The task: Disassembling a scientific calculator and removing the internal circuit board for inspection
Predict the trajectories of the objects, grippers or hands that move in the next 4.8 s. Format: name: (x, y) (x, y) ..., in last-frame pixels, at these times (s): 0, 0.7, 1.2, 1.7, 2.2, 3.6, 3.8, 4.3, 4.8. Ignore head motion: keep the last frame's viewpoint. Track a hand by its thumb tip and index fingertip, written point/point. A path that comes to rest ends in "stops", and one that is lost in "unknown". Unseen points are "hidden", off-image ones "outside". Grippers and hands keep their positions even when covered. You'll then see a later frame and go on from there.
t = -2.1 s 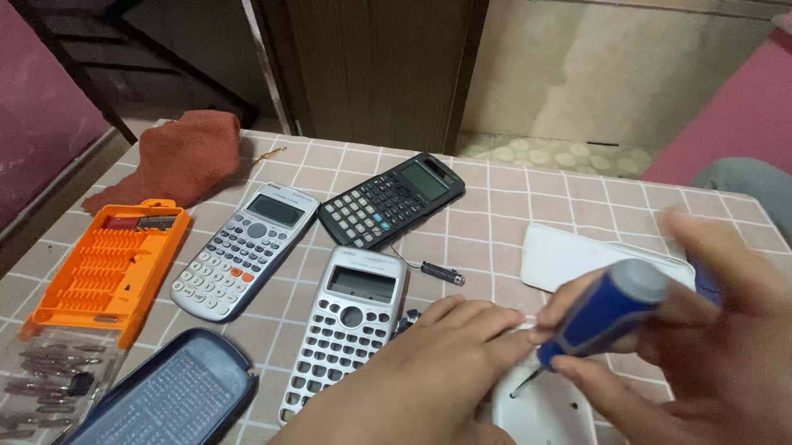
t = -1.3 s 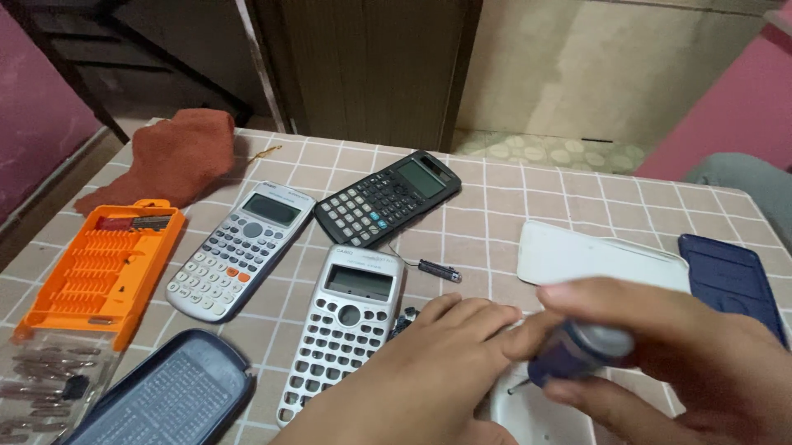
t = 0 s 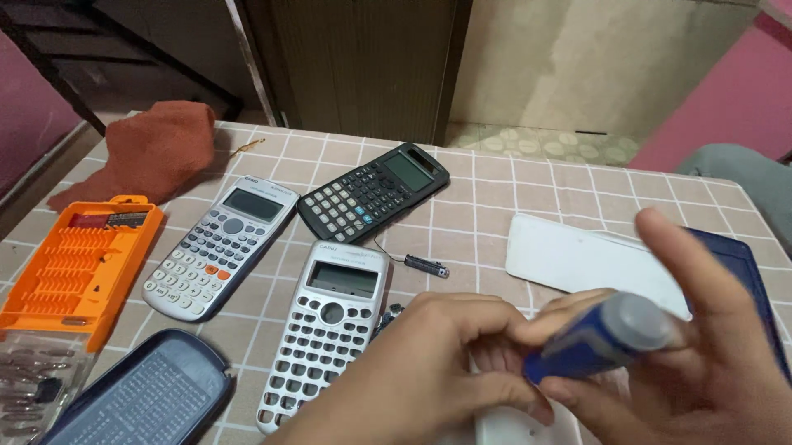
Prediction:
blue and grey screwdriver: (582, 346) (556, 335) (594, 347) (583, 329) (585, 327) (687, 307) (687, 312) (663, 316) (635, 341)
white calculator: (527, 408) (518, 417) (524, 413) (518, 412) (509, 413) (524, 401) (526, 397) (517, 363) (523, 349)
left hand: (544, 413)/(539, 381) (539, 417)/(495, 385) (526, 391)/(516, 389) (525, 386)/(527, 380) (527, 398)/(510, 367) outside/(526, 359) outside/(521, 362) outside/(529, 364) (512, 432)/(529, 378)
right hand: (551, 396)/(646, 213) (521, 377)/(566, 263) (527, 398)/(556, 293) (548, 370)/(555, 285) (540, 365)/(554, 280) (649, 328)/(650, 245) (647, 329)/(654, 257) (605, 366)/(597, 299) (581, 391)/(562, 329)

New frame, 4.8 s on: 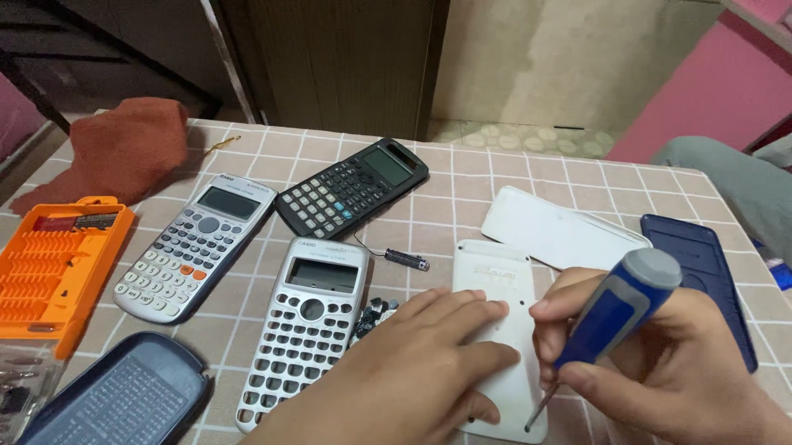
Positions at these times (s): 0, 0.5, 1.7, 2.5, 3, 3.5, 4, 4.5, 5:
blue and grey screwdriver: (604, 321) (640, 375) (655, 403) (646, 416) (635, 383) (636, 383) (608, 365) (648, 365) (629, 373)
white calculator: (501, 336) (498, 335) (494, 323) (494, 318) (497, 322) (497, 322) (494, 321) (499, 331) (498, 337)
left hand: (492, 417)/(507, 364) (489, 418)/(510, 360) (539, 415)/(567, 411) (528, 425)/(536, 420) (549, 426)/(543, 427) (557, 428)/(558, 422) (559, 426)/(557, 414) (554, 423)/(554, 414) (492, 375)/(489, 331)
right hand: (555, 372)/(536, 313) (584, 422)/(553, 382) (589, 436)/(542, 412) outside/(545, 413) (587, 427)/(537, 348) (588, 438)/(556, 347) (583, 413)/(537, 285) (611, 407)/(565, 305) (558, 428)/(532, 317)

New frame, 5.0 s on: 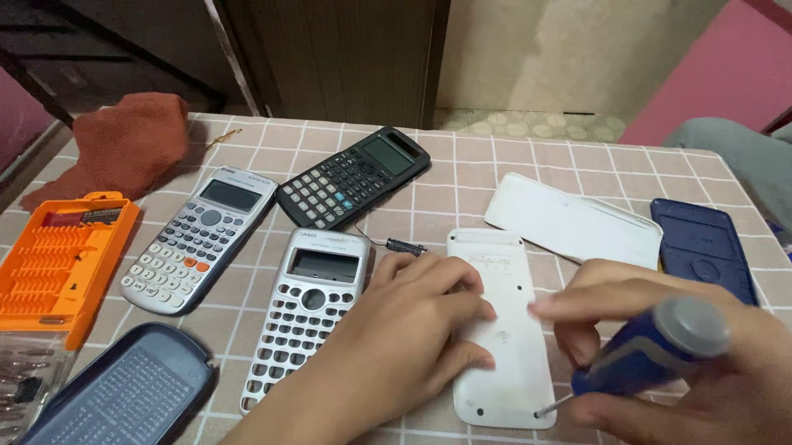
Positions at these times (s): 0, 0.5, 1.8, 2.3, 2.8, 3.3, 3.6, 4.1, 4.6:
blue and grey screwdriver: (631, 360) (633, 366) (615, 321) (638, 326) (671, 327) (585, 339) (585, 340) (588, 360) (607, 398)
left hand: (493, 364)/(490, 319) (487, 369)/(489, 324) (493, 377)/(491, 321) (492, 379)/(490, 320) (482, 410)/(492, 322) (472, 404)/(494, 321) stops
right hand: (559, 416)/(531, 304) (595, 436)/(567, 362) (591, 360)/(598, 230) (612, 354)/(612, 211) (653, 383)/(632, 279) (549, 395)/(536, 300) (546, 397)/(532, 300) (553, 416)/(530, 320) (557, 438)/(535, 370)

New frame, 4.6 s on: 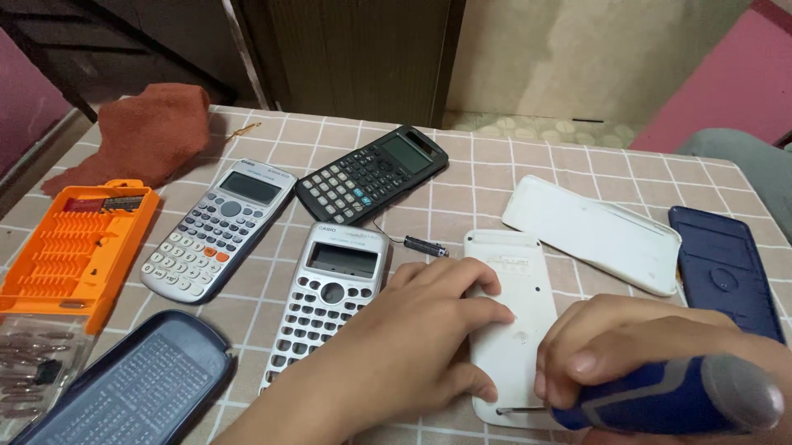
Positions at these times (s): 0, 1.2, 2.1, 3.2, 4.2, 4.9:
blue and grey screwdriver: (643, 399) (599, 363) (616, 391) (617, 381) (617, 364) (615, 359)
right hand: (588, 438)/(570, 369) (560, 435)/(655, 283) (675, 369)/(635, 335) (619, 416)/(687, 336) (651, 407)/(702, 317) (672, 371)/(712, 273)

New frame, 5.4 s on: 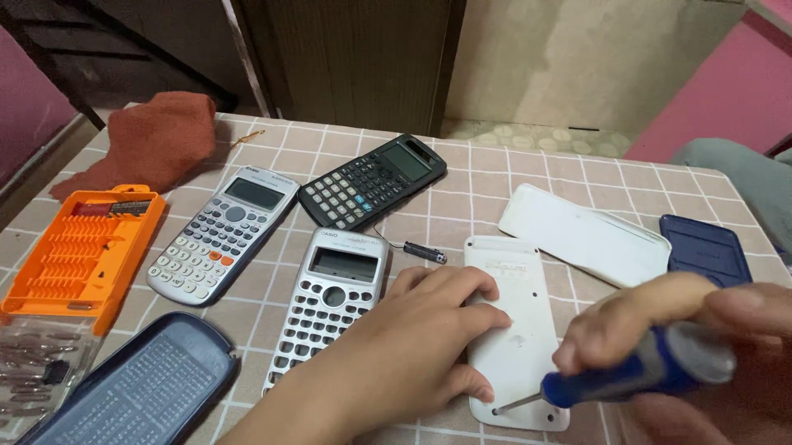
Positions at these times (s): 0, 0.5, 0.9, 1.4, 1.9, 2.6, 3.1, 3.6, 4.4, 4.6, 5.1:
blue and grey screwdriver: (619, 373) (625, 380) (627, 372) (626, 356) (614, 345) (603, 320) (646, 302) (593, 368) (592, 323) (593, 338) (650, 240)
white calculator: (514, 330) (514, 330) (512, 331) (513, 328) (516, 328) (533, 309) (541, 283) (506, 300) (516, 321) (511, 319) (514, 324)
left hand: (488, 405)/(506, 330) (489, 405)/(505, 333) (489, 408)/(506, 333) (489, 402)/(505, 329) (489, 404)/(504, 333) (506, 373)/(523, 312) (515, 348)/(536, 281) (476, 377)/(498, 303) (484, 427)/(521, 322) (468, 404)/(520, 322) (480, 418)/(515, 332)
right hand: (655, 393)/(732, 292) (620, 421)/(722, 292) (646, 399)/(665, 321) (725, 322)/(629, 335) (582, 373)/(702, 212) (573, 348)/(655, 226) (629, 326)/(683, 235) (638, 355)/(562, 336) (560, 358)/(646, 215) (573, 370)/(605, 255) (611, 251)/(635, 173)

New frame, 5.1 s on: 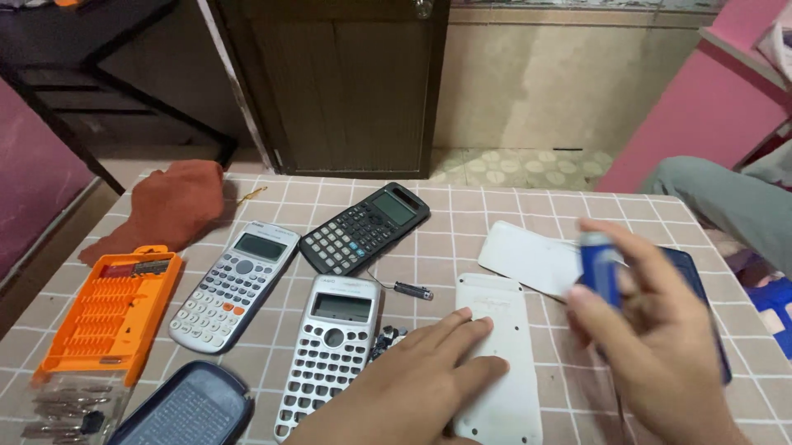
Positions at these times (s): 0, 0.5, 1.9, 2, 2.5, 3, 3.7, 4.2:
blue and grey screwdriver: (600, 282) (560, 300) (557, 383) (552, 389) (529, 381) (524, 361) (546, 379) (564, 385)
right hand: (569, 293)/(583, 224) (530, 305)/(530, 295) (516, 419)/(505, 386) (514, 437)/(505, 367) (505, 424)/(505, 359) (522, 403)/(555, 298) (562, 430)/(586, 325) outside/(601, 281)

